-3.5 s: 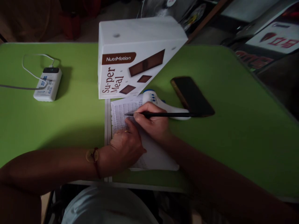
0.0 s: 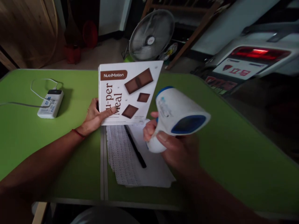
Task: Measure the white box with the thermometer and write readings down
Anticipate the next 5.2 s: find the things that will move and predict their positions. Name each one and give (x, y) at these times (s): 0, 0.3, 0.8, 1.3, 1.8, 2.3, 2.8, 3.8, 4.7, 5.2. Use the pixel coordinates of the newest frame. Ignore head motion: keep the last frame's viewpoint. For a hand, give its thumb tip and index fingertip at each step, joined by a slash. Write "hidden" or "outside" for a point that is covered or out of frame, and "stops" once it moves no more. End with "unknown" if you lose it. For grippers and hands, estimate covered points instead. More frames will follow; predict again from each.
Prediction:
white NutriMotion Super Meal box: (128, 95) (133, 98) (134, 99) (135, 100) (135, 100) (134, 100) (122, 90) (127, 90) stops
white and blue infrared thermometer: (172, 118) (155, 118) (150, 117) (150, 117) (150, 118) (149, 118) (142, 124) (152, 121) stops
black pen: (135, 147) (135, 147) (135, 147) (135, 147) (135, 147) (135, 147) (135, 147) (132, 136) (156, 132) (155, 130)
right hand: (149, 127)/(147, 120) (140, 125)/(136, 118) (134, 122)/(134, 121) (134, 121)/(134, 120) (135, 121)/(134, 121) (132, 122)/(131, 120) (138, 132)/(141, 126) (131, 137)/(125, 133) (132, 130)/(133, 129) (132, 130)/(133, 133)

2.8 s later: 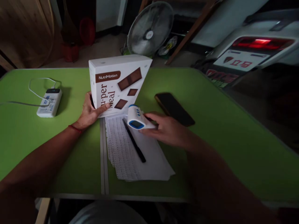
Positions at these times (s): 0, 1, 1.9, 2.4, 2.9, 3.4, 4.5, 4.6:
white and blue infrared thermometer: (141, 120) (151, 116) stops
black pen: (134, 141) (132, 132) (158, 129) (157, 128) (155, 128) (156, 128) (159, 125) (160, 125)
left hand: (112, 104)/(97, 94) (146, 157)/(144, 159) (140, 170)/(129, 138) (137, 168)/(126, 137) stops
right hand: (137, 129)/(140, 122) (130, 134)/(124, 129) (132, 127)/(132, 126) (131, 127)/(132, 129) (129, 127)/(132, 129) (130, 126)/(133, 129) (130, 124)/(135, 129) (132, 123)/(136, 127)

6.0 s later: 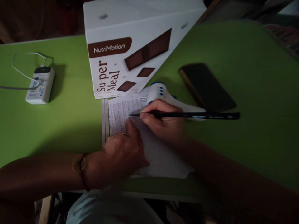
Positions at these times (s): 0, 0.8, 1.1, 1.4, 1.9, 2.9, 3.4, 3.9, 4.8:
black pen: (179, 115) (178, 115) (178, 115) (180, 115) (181, 114) (187, 112) (178, 114) stops

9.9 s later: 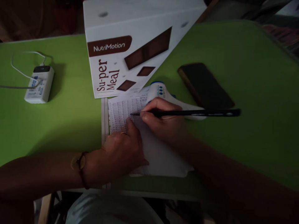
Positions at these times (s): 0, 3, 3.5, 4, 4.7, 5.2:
white NutriMotion Super Meal box: (135, 54) (137, 60) (139, 60) (138, 60) (122, 52) (125, 59)
white and blue infrared thermometer: (170, 98) hidden (158, 116) (159, 104) (160, 96) (157, 97)
black pen: (180, 113) (158, 155) stops
left hand: (141, 160)/(133, 128) (125, 82)/(110, 78) (125, 84)/(109, 79) (125, 84)/(108, 79) (111, 78)/(93, 69) (109, 83)/(99, 62)

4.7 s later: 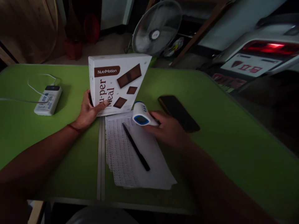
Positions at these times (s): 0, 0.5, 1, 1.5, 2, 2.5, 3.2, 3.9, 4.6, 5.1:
white NutriMotion Super Meal box: (119, 84) (121, 88) stops
black pen: (136, 148) (136, 148) (144, 139) (146, 133) (167, 139) (162, 132) (159, 134) (159, 133) (160, 134) (162, 132)
left hand: (110, 101)/(97, 92) (109, 104)/(101, 88) (134, 137)/(149, 131) (143, 159)/(142, 161) (132, 157)/(127, 149) (135, 174)/(130, 141) stops
right hand: (139, 124)/(141, 120) (144, 125)/(139, 112) (132, 133)/(125, 128) (136, 128)/(138, 114) (137, 130)/(134, 126) (131, 129)/(132, 130) (129, 129)/(130, 132) (130, 129)/(131, 132) (131, 130)/(132, 132) (133, 128)/(133, 131)

